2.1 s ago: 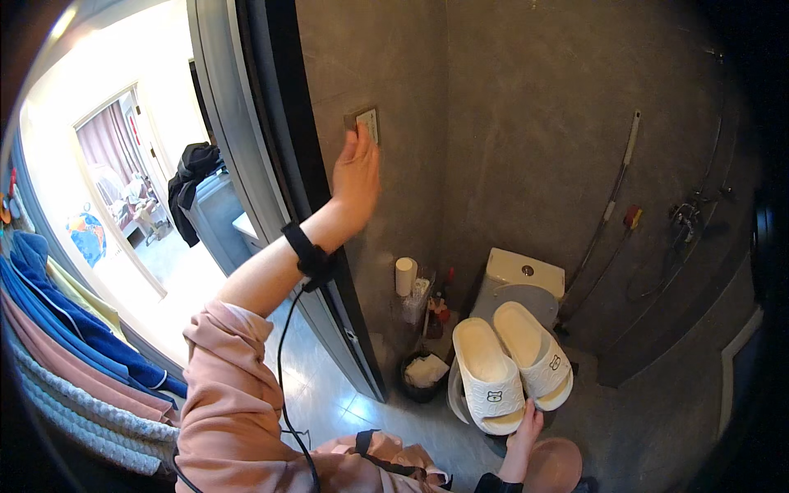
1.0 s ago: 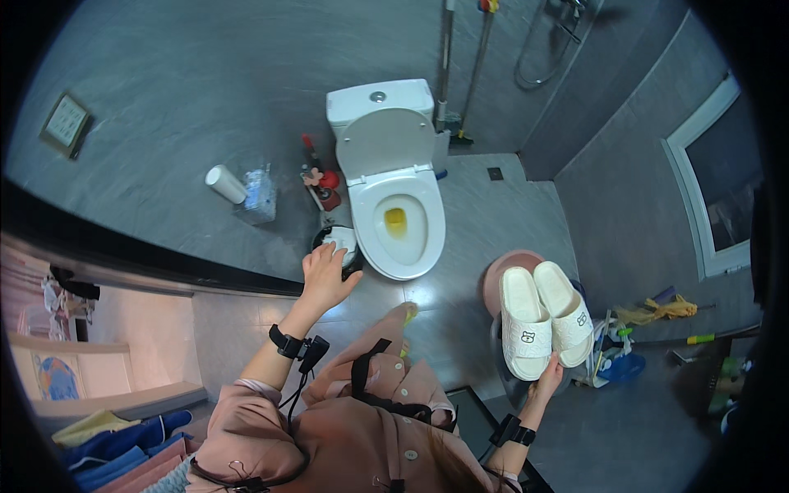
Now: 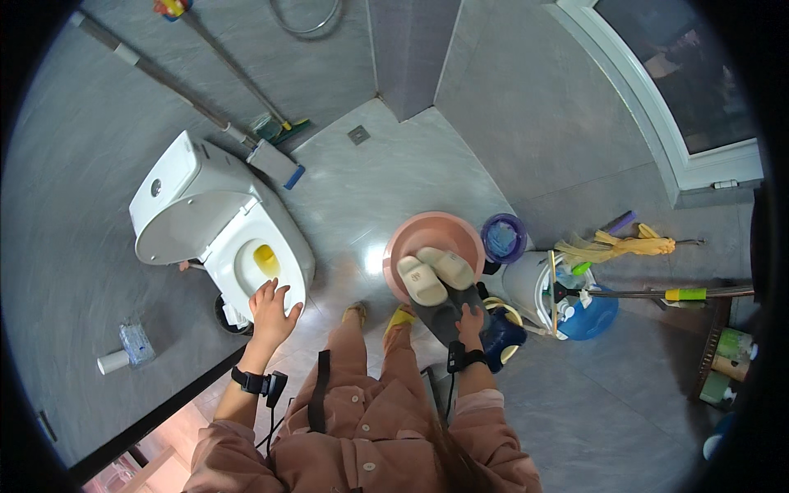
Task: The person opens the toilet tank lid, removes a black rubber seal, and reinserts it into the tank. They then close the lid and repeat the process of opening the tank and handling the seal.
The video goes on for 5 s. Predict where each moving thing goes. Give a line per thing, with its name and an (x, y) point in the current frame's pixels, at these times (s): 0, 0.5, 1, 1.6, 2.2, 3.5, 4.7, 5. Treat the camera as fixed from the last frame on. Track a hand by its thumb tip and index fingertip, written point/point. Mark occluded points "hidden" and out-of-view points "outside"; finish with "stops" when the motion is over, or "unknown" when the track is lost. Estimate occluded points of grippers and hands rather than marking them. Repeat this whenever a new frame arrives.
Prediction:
bunch of white and dark slippers: (440, 283) (428, 149) (428, 149) (428, 149) (428, 149) hidden hidden hidden
left hand: (299, 308)/(286, 289) (319, 238)/(309, 219) (310, 202)/(300, 181) (272, 217)/(251, 212) (281, 335)/(269, 353) (186, 201)/(173, 228) (176, 193)/(189, 204) (178, 193)/(190, 202)
right hand: (464, 305)/(474, 306) (500, 308)/(503, 306) (530, 290)/(527, 290) (476, 135)/(473, 133) (276, 137)/(272, 132) (178, 180)/(174, 192) (185, 181)/(184, 192) (186, 182)/(185, 192)

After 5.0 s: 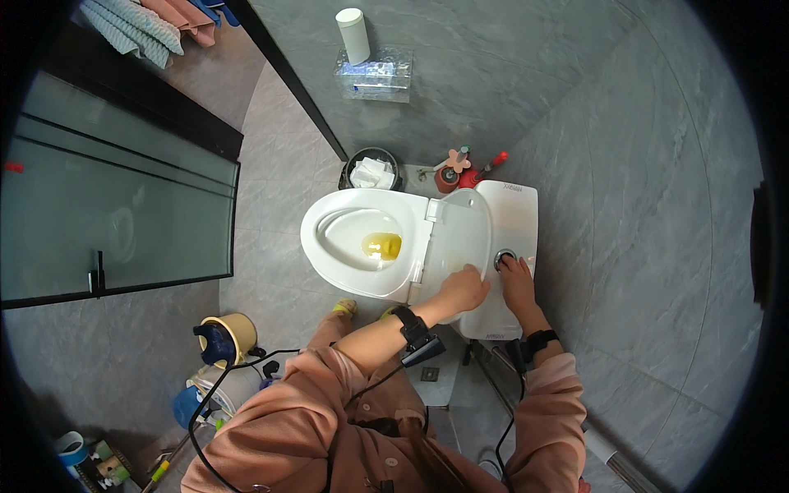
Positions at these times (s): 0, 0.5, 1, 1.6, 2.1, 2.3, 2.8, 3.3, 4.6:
white toilet seat lid: (460, 246) (463, 240) (463, 246) (453, 249) (451, 249) (450, 249) (441, 250) (391, 249) (379, 252)
left hand: (486, 281)/(468, 278) (493, 266)/(474, 269) (492, 276)/(471, 271) (478, 280)/(460, 274) (472, 280)/(456, 273) (469, 280)/(453, 271) (454, 281)/(440, 270) (372, 266)/(380, 269) (317, 270)/(314, 274)
right hand: (505, 276)/(500, 263) (502, 276)/(498, 265) (503, 273)/(498, 264) (507, 274)/(502, 263) (510, 275)/(504, 261) (509, 274)/(504, 261) (509, 273)/(504, 261) (512, 272)/(506, 262) (525, 297)/(519, 275)

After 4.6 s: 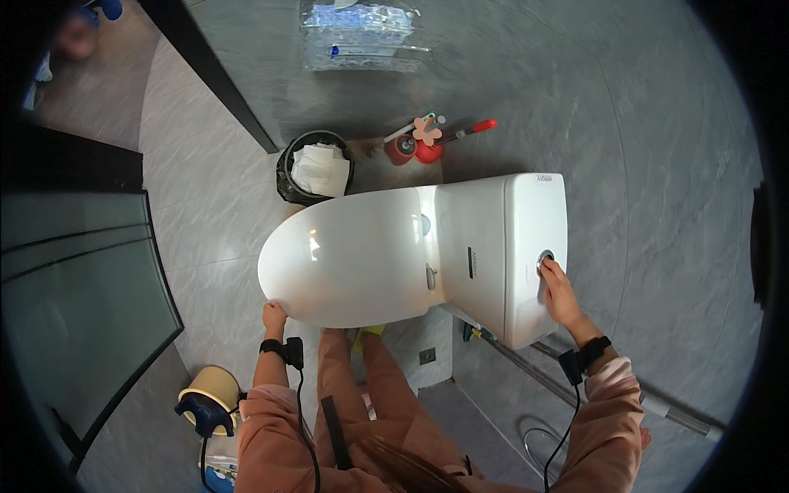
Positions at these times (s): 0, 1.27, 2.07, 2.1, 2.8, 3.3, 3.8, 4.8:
white toilet seat lid: (345, 259) (402, 284) stops
ceramic toilet tank lid: (540, 259) (540, 259) (540, 259) (540, 259) (520, 252) (514, 249) (509, 250) (562, 259)
left hand: (277, 301)/(275, 305) (377, 270)/(355, 257) (408, 279)/(383, 259) (410, 279)/(385, 259) (474, 297)/(455, 271) (488, 298)/(463, 282) (488, 286)/(459, 288) (518, 274)/(491, 280)
right hand: (552, 287)/(542, 266) (513, 266)/(511, 252) (512, 262)/(509, 246) (513, 263)/(511, 247) (524, 305)/(540, 295) (517, 308)/(520, 305) (517, 305)/(518, 309) (584, 299)/(573, 290)

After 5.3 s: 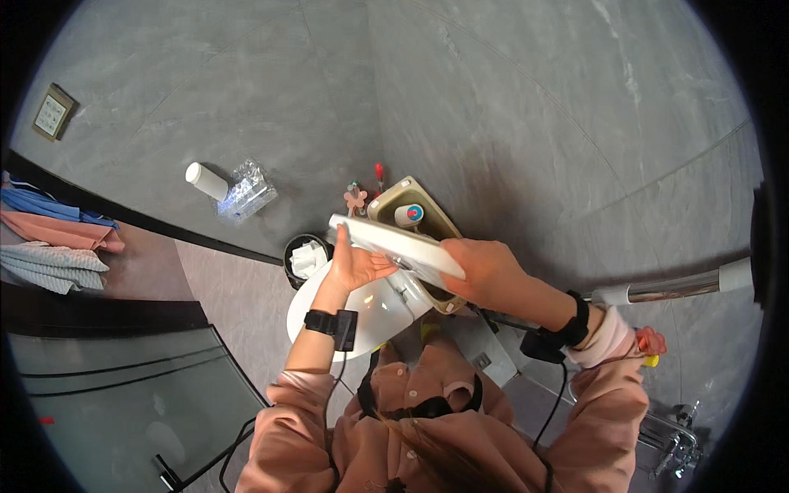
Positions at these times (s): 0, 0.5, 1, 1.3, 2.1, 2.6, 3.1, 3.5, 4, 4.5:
ceramic toilet tank lid: (399, 249) (399, 290) (418, 286) (421, 289) stops
left hand: (339, 221)/(392, 247) (351, 281)/(369, 277) (375, 298)/(394, 290) (380, 301)/(398, 292) (381, 302)/(394, 296) (380, 300)/(397, 296) (387, 299)/(409, 296) (388, 301)/(405, 297) (380, 302)/(399, 294) (383, 307)/(398, 297)
right hand: (443, 276)/(450, 256) (464, 348)/(445, 337) (472, 349)/(454, 346) (474, 346)/(458, 345) (468, 350)/(451, 349) (439, 309)/(441, 285) (423, 298)/(426, 289) (425, 305)/(426, 284) (431, 310)/(433, 289) (431, 311)/(431, 289)

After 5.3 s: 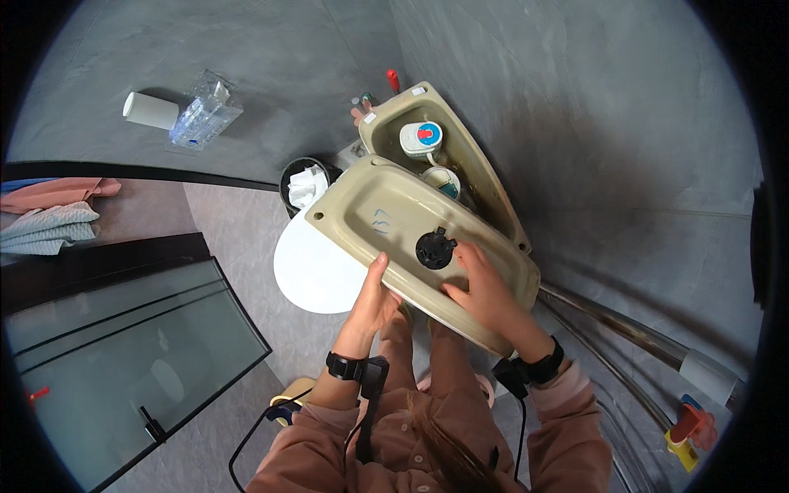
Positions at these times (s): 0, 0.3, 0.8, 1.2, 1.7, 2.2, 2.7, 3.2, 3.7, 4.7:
ceramic toilet tank lid: (427, 251) (430, 239) (436, 232) (436, 234) (437, 236) (436, 236) (436, 238) (434, 238) (429, 245) (428, 245)
left hand: (380, 251)/(400, 245) (385, 234)/(405, 231) (400, 220)/(424, 222) (421, 224)/(425, 221) (413, 238)/(419, 235) (412, 240)/(422, 236) (408, 246)/(420, 242) (403, 252)/(419, 244) (394, 265)/(410, 249) (395, 267)/(411, 254)
right hand: (443, 288)/(453, 241) (458, 328)/(474, 270) (473, 329)/(481, 284) (472, 329)/(481, 284) (465, 332)/(469, 292) (465, 331)/(467, 293) (464, 323)/(463, 295) (457, 319)/(456, 297) (451, 323)/(450, 303) (437, 268)/(448, 258)

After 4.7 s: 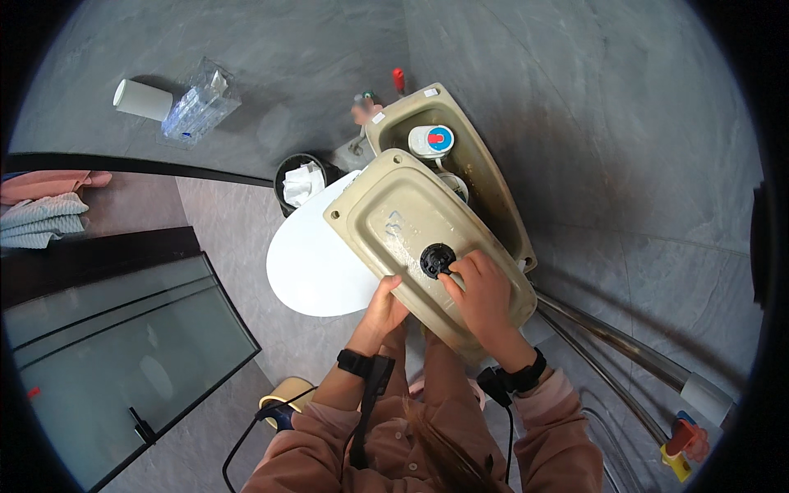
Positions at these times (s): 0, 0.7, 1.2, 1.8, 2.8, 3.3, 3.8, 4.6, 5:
left hand: (397, 275)/(413, 262) (397, 273)/(412, 261) (387, 277)/(367, 258) (442, 281)/(448, 266) (434, 279)/(444, 268) (433, 273)/(439, 267) (441, 275)/(437, 265) (435, 279)/(441, 268) (442, 282)/(438, 268)

